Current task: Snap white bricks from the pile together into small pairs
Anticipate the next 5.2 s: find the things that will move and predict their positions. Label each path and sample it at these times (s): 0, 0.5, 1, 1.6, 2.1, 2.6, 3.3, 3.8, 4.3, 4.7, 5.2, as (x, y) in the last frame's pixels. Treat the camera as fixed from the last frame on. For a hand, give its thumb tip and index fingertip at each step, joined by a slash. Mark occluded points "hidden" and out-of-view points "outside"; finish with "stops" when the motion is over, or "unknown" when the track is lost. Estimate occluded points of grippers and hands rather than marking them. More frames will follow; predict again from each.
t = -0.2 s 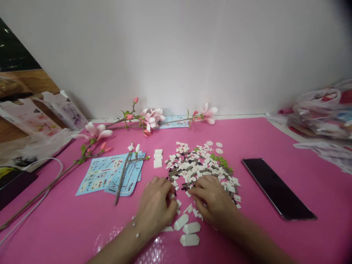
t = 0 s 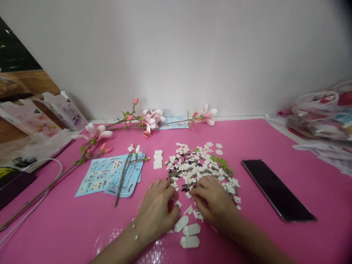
white rectangular brick: hidden hidden hidden hidden hidden (158, 152) (182, 188) (185, 196) (184, 199) (185, 201) (188, 203)
left hand: (174, 204)/(176, 204) (176, 202)/(178, 208) (178, 199)/(180, 204) (140, 166)/(145, 171) (153, 152)/(155, 157) (161, 150)/(160, 145) (185, 188)/(183, 184) (190, 200)/(188, 193) (189, 201)/(185, 197) (185, 203)/(186, 200) (184, 206)/(186, 207)
right hand: (197, 193)/(192, 199) (188, 202)/(188, 206) (187, 203)/(188, 207) (195, 192)/(197, 201) (195, 192)/(197, 201) (196, 192)/(199, 201) (198, 184)/(199, 190) (194, 196)/(191, 200) (190, 202)/(186, 204) (190, 202)/(194, 206) (189, 203)/(195, 207)

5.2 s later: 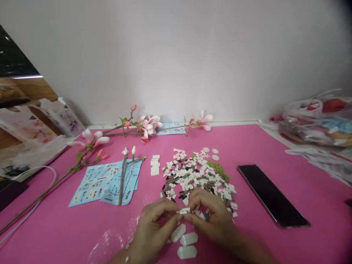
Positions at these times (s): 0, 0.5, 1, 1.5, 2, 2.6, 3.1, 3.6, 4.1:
white rectangular brick: (184, 211) (185, 215) (184, 212) (181, 226) (170, 209) (167, 199) (168, 197) (171, 200) (174, 204)
left hand: (181, 214)/(183, 215) (180, 217)/(184, 220) (181, 210)/(181, 205) (188, 225)/(176, 236) (171, 204)/(167, 218) (166, 196)/(164, 210) (169, 195)/(168, 207) (174, 198)/(172, 208) (181, 203)/(178, 212)
right hand: (186, 211)/(191, 215) (188, 213)/(190, 217) (187, 214)/(188, 212) (183, 233)/(183, 226) (197, 196)/(192, 197) (196, 192)/(190, 188) (197, 192)/(192, 193) (192, 199)/(188, 201) (186, 208)/(187, 209)

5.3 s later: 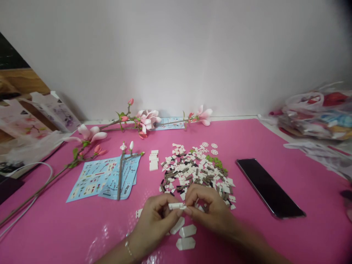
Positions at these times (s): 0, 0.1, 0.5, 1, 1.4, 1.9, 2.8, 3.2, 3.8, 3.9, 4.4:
white rectangular brick: (175, 206) (176, 207) (175, 210) (175, 213) (169, 204) (170, 202) (170, 202) (170, 202) (169, 200) (169, 199) (166, 196)
small white clip piece: (184, 208) (185, 208) (184, 211) (183, 213) (177, 203) (177, 202) (178, 202) (178, 201) hidden hidden hidden
left hand: (183, 208)/(181, 214) (183, 209)/(180, 215) (182, 211)/(179, 219) (183, 215)/(177, 226) (178, 202)/(174, 212) (178, 201)/(175, 209) (179, 201)/(176, 210) (179, 201)/(176, 210) (177, 200)/(176, 207) (176, 199)/(176, 206) (173, 194)/(173, 201)
right hand: (185, 207)/(190, 212) (185, 208)/(190, 214) (186, 212)/(189, 216) (187, 215)/(189, 219) (218, 179)/(216, 184) (214, 181)/(210, 184) (203, 184)/(201, 189) (197, 189)/(191, 186) (198, 186)/(192, 185) (198, 186)/(191, 185) (194, 189)/(189, 186)

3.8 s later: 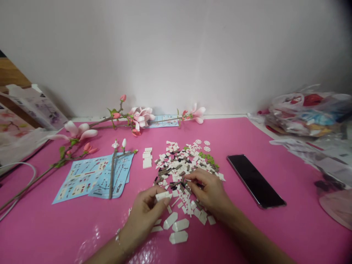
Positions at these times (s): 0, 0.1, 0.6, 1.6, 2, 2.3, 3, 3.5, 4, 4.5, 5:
white rectangular brick: (162, 196) (162, 195) (159, 192) (156, 187) (143, 178) (145, 180) (148, 181) (148, 181) (148, 181) (150, 182) (152, 183)
left hand: (170, 195)/(169, 202) (169, 195)/(169, 201) (166, 190)/(166, 197) (162, 186)/(162, 192) (150, 177)/(148, 189) (152, 177)/(150, 189) (155, 179)/(155, 185) (158, 179)/(155, 184) (154, 179)/(153, 187) (156, 181)/(155, 189) (157, 183)/(157, 188)
right hand: (191, 181)/(185, 181) (191, 182)/(184, 181) (187, 184)/(182, 182) (189, 190)/(188, 197) (191, 183)/(183, 175) (187, 184)/(183, 170) (183, 189)/(176, 173) (207, 175)/(198, 172) (204, 176)/(194, 174) (198, 177)/(197, 179) (196, 178)/(195, 180)

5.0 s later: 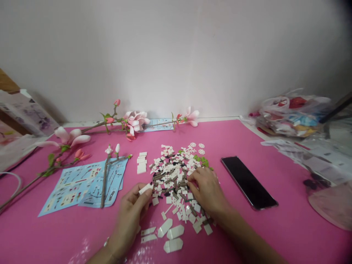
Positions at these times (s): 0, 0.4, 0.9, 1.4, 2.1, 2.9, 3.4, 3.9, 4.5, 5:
white rectangular brick: (145, 189) (145, 189) (147, 190) (151, 194) stops
left hand: (150, 188)/(150, 194) (150, 188)/(150, 194) (152, 188)/(153, 195) (160, 192)/(161, 197) (159, 194)/(159, 199) stops
right hand: (191, 181)/(190, 184) (192, 182)/(189, 186) (184, 182)/(184, 187) (185, 178)/(188, 187) (197, 175)/(198, 184) (193, 179)/(193, 188) (200, 171)/(196, 172) (211, 177)/(199, 164) (213, 177)/(200, 163) (200, 175)/(194, 169)

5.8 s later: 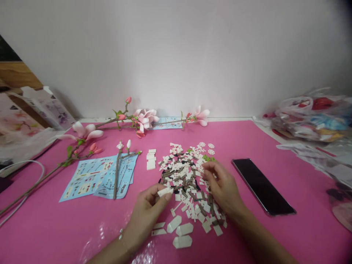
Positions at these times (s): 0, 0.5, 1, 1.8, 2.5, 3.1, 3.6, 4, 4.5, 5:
white rectangular brick: (164, 191) (172, 199) (173, 201) (173, 206) (174, 206) (169, 198) (173, 200) (173, 198) (169, 192) (159, 183)
small white clip piece: (202, 169) (183, 196) (181, 200) (181, 205) hidden hidden hidden hidden hidden hidden
left hand: (173, 191)/(173, 197) (177, 199)/(180, 202) (180, 203)/(181, 207) (178, 205)/(181, 209) (177, 207)/(177, 210) (171, 200)/(173, 206) (177, 203)/(180, 199) (177, 202)/(180, 199) (171, 194)/(176, 192) (162, 187)/(164, 186)
right hand: (206, 171)/(202, 169) (187, 196)/(185, 191) (184, 199)/(183, 198) (183, 202)/(184, 208) (186, 205)/(185, 209) (204, 177)/(201, 181) (203, 175)/(201, 179) (203, 176)/(202, 180) (197, 177)/(191, 175) (200, 180)/(194, 181)

